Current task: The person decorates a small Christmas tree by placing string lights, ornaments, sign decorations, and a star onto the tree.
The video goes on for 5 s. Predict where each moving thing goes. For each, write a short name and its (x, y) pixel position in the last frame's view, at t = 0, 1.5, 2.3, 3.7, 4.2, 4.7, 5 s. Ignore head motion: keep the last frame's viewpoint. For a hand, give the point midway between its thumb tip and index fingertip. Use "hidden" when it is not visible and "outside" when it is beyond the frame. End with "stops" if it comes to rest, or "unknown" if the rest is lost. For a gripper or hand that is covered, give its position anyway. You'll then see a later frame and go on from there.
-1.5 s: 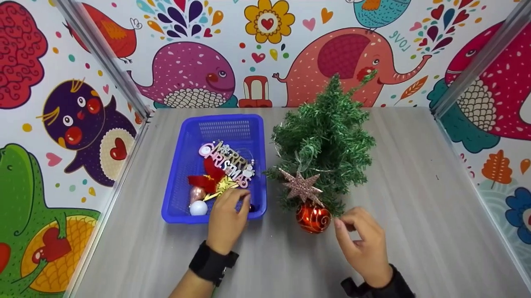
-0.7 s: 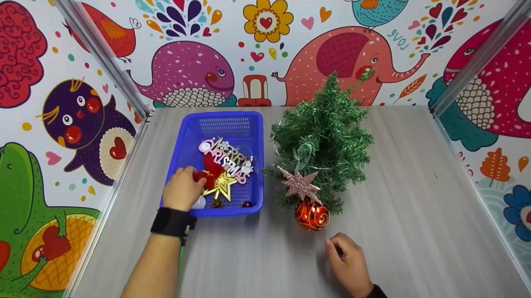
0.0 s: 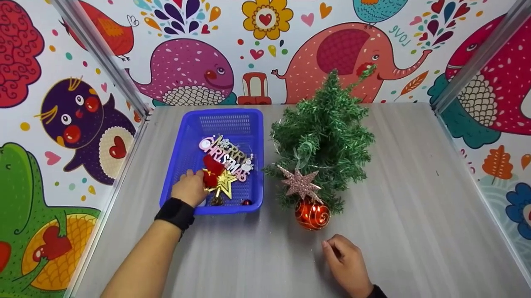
rose-gold drop ornament: hidden (232, 179) (326, 242) (340, 244) (352, 227) (370, 184) (369, 174)
left hand: (203, 188) (239, 178) (335, 240) (333, 225) (356, 206) (364, 172) (365, 156)

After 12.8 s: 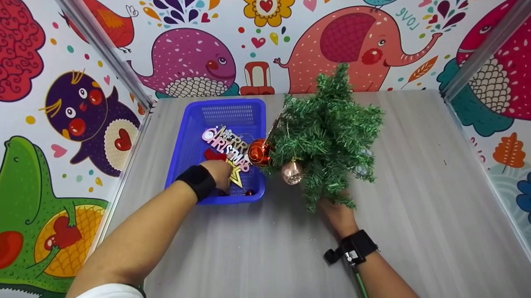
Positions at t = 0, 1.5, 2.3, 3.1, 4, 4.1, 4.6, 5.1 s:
pine cone ornament: hidden (228, 177) (299, 214) (322, 227) (347, 215) (345, 214) (358, 177) (355, 174)
left hand: (225, 189) (226, 188) (307, 221) (329, 232) (350, 201) (349, 199) (357, 169) (350, 161)
right hand: (318, 196) (320, 195) (332, 228) (337, 219) (352, 204) (353, 202) (370, 169) (363, 159)

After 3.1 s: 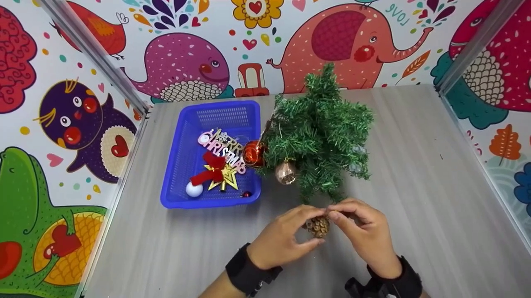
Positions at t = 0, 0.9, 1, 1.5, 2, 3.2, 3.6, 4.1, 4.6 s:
pine cone ornament: (318, 226) (342, 214) (340, 213) (352, 175) (349, 172) (346, 175) stops
left hand: (325, 231) (343, 200) (342, 197) (349, 167) (342, 159) (340, 165) (332, 174) (241, 147) (208, 182)
right hand: (331, 218) (346, 202) (347, 201) (362, 167) (355, 157) (353, 163) (359, 166) (347, 217) (337, 228)

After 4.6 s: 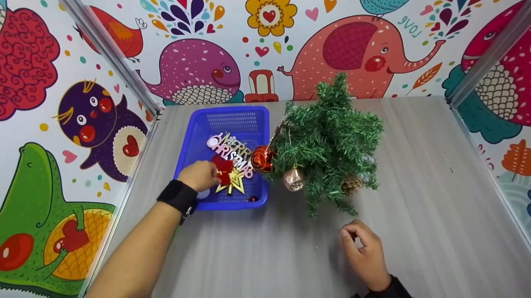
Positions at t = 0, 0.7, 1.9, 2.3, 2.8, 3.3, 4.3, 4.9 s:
white ball ornament: hidden hidden (253, 193) (312, 235) (324, 235) (325, 240) (330, 245) (350, 232)
right hand: (342, 237) (344, 237) (338, 237) (331, 227) (326, 224) (340, 228) (332, 239) (355, 226)

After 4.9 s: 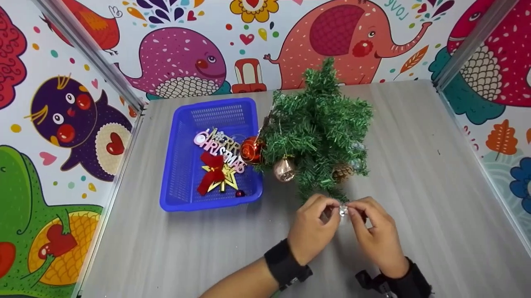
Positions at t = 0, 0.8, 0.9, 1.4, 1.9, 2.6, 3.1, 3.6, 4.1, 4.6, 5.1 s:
white ball ornament: (343, 219) (341, 213) (340, 213) (339, 212) (331, 205) stops
small shiny red bell: (240, 194) (240, 194) (240, 194) (240, 194) (240, 194) (240, 194) hidden hidden hidden (244, 193) (298, 224)
left hand: (339, 212) (334, 203) (334, 204) (334, 205) (315, 201) (240, 154) (245, 195) (241, 203) (239, 197) (257, 198) (309, 228)
right hand: (348, 213) (344, 202) (343, 204) (340, 205) (349, 202) (334, 220) (330, 222) (331, 222) (329, 224) (323, 224) (317, 219)

